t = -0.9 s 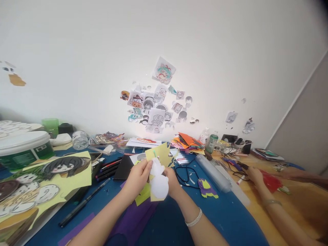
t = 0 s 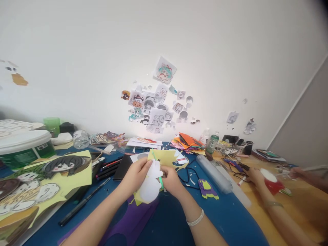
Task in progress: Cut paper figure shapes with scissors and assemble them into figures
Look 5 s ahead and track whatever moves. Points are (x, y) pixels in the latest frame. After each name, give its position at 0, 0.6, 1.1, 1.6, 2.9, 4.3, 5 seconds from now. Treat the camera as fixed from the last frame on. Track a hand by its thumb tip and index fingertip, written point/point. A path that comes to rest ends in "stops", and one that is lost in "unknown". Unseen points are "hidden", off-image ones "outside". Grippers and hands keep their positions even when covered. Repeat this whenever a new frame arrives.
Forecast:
white paper figure on yellow paper: (152, 181) (148, 183) (148, 184) (140, 185) (138, 168) (140, 160) (139, 158)
left hand: (153, 160)/(152, 168) (153, 162)/(150, 171) (154, 163)/(150, 172) (151, 167)/(142, 175) (152, 162)/(151, 162) (153, 164)/(150, 173) (151, 165)/(150, 167)
right hand: (156, 178)/(158, 179) (153, 182)/(157, 181) (154, 181)/(159, 181) (154, 186)/(160, 184) (152, 177)/(159, 178) (151, 183)/(151, 170) (150, 186)/(150, 171)

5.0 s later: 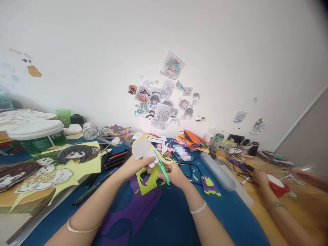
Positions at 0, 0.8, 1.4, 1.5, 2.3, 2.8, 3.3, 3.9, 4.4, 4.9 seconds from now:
green scissors: (162, 168) (162, 168) (161, 169) (161, 169) (162, 169) (165, 168) (169, 166) (164, 170) stops
white paper figure on yellow paper: (145, 151) (145, 151) (148, 154) (148, 155) (150, 155) (152, 153) (154, 153) (152, 164) (153, 171) (154, 171)
left hand: (157, 158)/(155, 160) (155, 158)/(154, 160) (154, 161)/(154, 163) (155, 162)/(154, 164) (158, 159)/(156, 164) (160, 156)/(158, 163) (164, 156)/(160, 162) (155, 161)/(152, 165) (158, 163)/(155, 169) (159, 160)/(157, 166)
right hand: (155, 178)/(155, 164) (154, 178)/(158, 171) (153, 179)/(153, 162) (153, 180)/(153, 163) (154, 176)/(152, 160) (155, 173)/(153, 162) (160, 169)/(158, 164) (157, 179)/(159, 175) (160, 183)/(156, 179) (158, 180)/(160, 177)

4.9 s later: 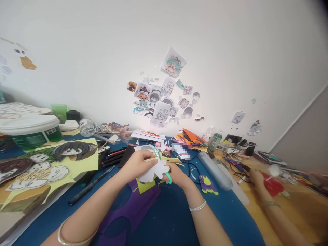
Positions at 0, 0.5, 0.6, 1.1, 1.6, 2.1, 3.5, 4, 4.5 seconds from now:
white paper figure on yellow paper: (153, 169) (154, 167) (155, 166) (152, 170) (149, 173) (152, 163) (150, 153) (149, 153) (149, 150)
left hand: (158, 159)/(157, 164) (159, 158)/(157, 163) (159, 157)/(158, 162) (157, 160)/(155, 166) (154, 163)/(152, 169) (153, 156)/(153, 163) (159, 154)/(156, 152) stops
right hand: (157, 178)/(159, 176) (156, 175)/(159, 175) (157, 174)/(160, 175) (159, 174)/(154, 171) (157, 179)/(155, 176) (160, 170)/(159, 169) (156, 172)/(161, 173) stops

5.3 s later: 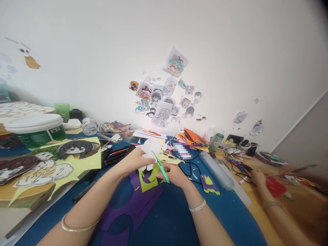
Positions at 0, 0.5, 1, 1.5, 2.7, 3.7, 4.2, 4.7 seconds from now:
green scissors: (161, 167) (164, 165) (163, 166) (161, 165) (161, 165) (171, 165) stops
white paper figure on yellow paper: (153, 150) (159, 148) (158, 149) (157, 152) (159, 154) (161, 156) stops
left hand: (156, 160)/(155, 160) (159, 156)/(156, 161) (157, 155)/(156, 160) (158, 156)/(155, 163) (158, 154)/(154, 157) (165, 160)/(164, 162) (162, 158)/(160, 161) (164, 157)/(162, 160)
right hand: (155, 176)/(164, 175) (157, 172)/(161, 172) (156, 174)/(162, 174) (155, 174)/(159, 173) (155, 173)/(161, 173) (165, 175)/(163, 170) (161, 173)/(160, 169) (159, 171)/(159, 168)

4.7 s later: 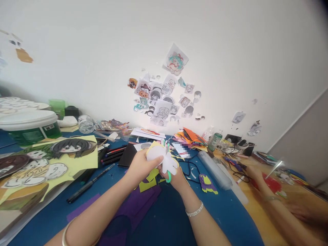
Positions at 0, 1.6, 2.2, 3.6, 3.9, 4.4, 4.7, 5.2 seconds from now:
green scissors: (168, 167) (166, 165) (164, 164) (165, 160) (162, 161) (169, 158) (171, 159) (176, 154)
white paper figure on yellow paper: (161, 157) (162, 162) (161, 164) (163, 166) (160, 169) (157, 162) (156, 167) (163, 163)
left hand: (163, 157)/(161, 159) (163, 155)/(161, 160) (161, 155)/(158, 162) (162, 156)/(160, 163) (160, 157)/(155, 164) (158, 153)/(157, 155) (159, 167)/(158, 166) (164, 161)/(163, 159)
right hand: (157, 171)/(158, 168) (159, 170)/(160, 171) (159, 171)/(160, 171) (160, 169)/(163, 172) (162, 172)/(164, 174) (162, 164)/(161, 164) (163, 164)/(164, 159) (167, 157)/(168, 156)

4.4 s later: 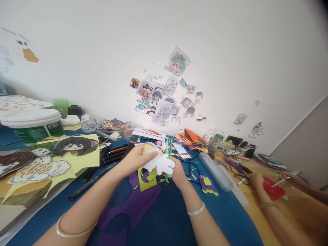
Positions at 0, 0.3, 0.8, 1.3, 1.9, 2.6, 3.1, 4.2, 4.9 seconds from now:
green scissors: (170, 159) (172, 159) (177, 155) (175, 156) (167, 161) (164, 165) stops
white paper figure on yellow paper: (158, 161) (157, 167) (163, 163) (160, 159) (154, 154) (153, 154) (153, 154) (155, 162) (155, 162)
left hand: (159, 153)/(158, 155) (160, 167)/(159, 166) (164, 161)/(163, 159) (168, 159)/(165, 154) (160, 153)/(157, 155) (160, 156)/(158, 154) (161, 154)/(158, 152) (163, 157)/(162, 156) (163, 154)/(160, 154)
right hand: (162, 164)/(162, 164) (163, 164)/(164, 159) (168, 157)/(169, 157) (166, 158)/(165, 155) (160, 169)/(163, 168) (157, 173)/(163, 173) (156, 172)/(161, 171) (160, 173)/(159, 169) (157, 171)/(157, 167)

